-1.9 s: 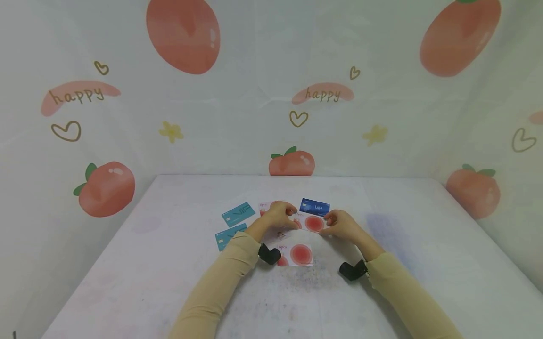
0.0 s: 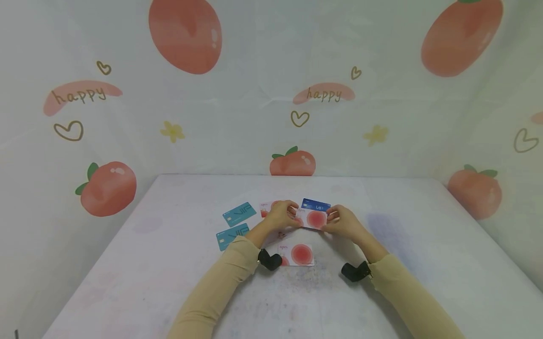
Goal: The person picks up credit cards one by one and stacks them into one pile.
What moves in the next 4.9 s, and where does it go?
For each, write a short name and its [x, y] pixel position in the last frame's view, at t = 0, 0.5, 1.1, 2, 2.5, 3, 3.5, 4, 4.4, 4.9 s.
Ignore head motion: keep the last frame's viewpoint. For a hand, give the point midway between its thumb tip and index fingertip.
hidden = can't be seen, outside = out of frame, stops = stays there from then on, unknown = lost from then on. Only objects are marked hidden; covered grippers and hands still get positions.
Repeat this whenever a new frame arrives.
white card with red circles: [311, 219] [312, 217] [313, 216] [313, 215] [313, 215] [310, 216] [307, 219] [303, 221] [301, 221] [299, 224]
left hand: [298, 217] [299, 215] [299, 213] [298, 212] [298, 213] [295, 214] [291, 217] [288, 219] [285, 222] [284, 225]
right hand: [323, 223] [324, 221] [325, 219] [325, 217] [325, 217] [323, 218] [319, 221] [316, 223] [313, 224] [312, 227]

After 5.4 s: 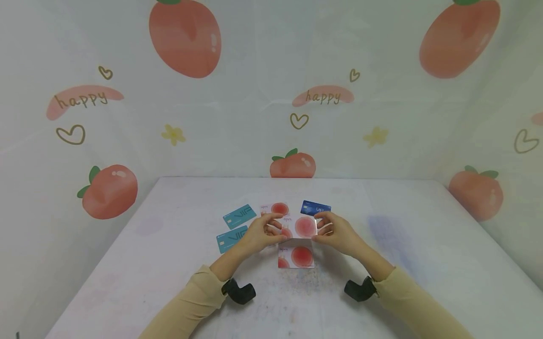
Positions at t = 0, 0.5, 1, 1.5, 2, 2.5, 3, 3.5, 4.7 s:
white card with red circles: [299, 227] [298, 230] [297, 232] [296, 235] [295, 239] [295, 241] [295, 245] [295, 247] [296, 252]
left hand: [283, 228] [281, 229] [279, 233] [278, 237] [278, 240] [278, 244] [277, 247] [277, 250] [278, 256]
right hand: [312, 230] [311, 232] [310, 235] [311, 238] [310, 240] [308, 243] [309, 247] [308, 250] [307, 256]

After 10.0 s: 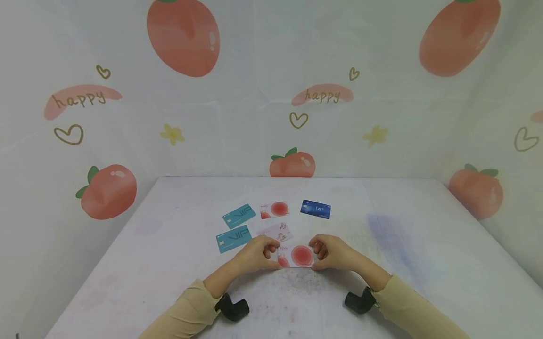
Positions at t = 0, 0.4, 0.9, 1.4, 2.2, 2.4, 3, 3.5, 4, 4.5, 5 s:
left hand: [279, 259] [278, 259] [279, 259] [279, 258] [284, 244] [288, 239] [291, 220] [297, 211] [303, 208] stops
right hand: [309, 261] [309, 261] [309, 260] [308, 258] [312, 247] [313, 243] [323, 229] [327, 219] [328, 214] stops

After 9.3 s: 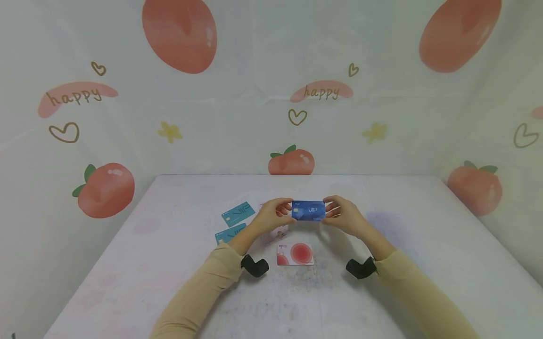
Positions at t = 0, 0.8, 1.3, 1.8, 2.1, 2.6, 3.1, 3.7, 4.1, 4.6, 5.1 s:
dark blue VIP card: [308, 210] [303, 213] [300, 215] [297, 217] [297, 218] [296, 221] [295, 223] [294, 227] [295, 229] [295, 232] [294, 234]
left hand: [292, 211] [286, 214] [284, 215] [281, 218] [280, 219] [278, 222] [277, 226] [277, 229] [277, 232] [277, 235] [277, 237]
right hand: [321, 212] [315, 216] [312, 218] [310, 220] [309, 220] [308, 223] [307, 226] [307, 229] [307, 231] stops

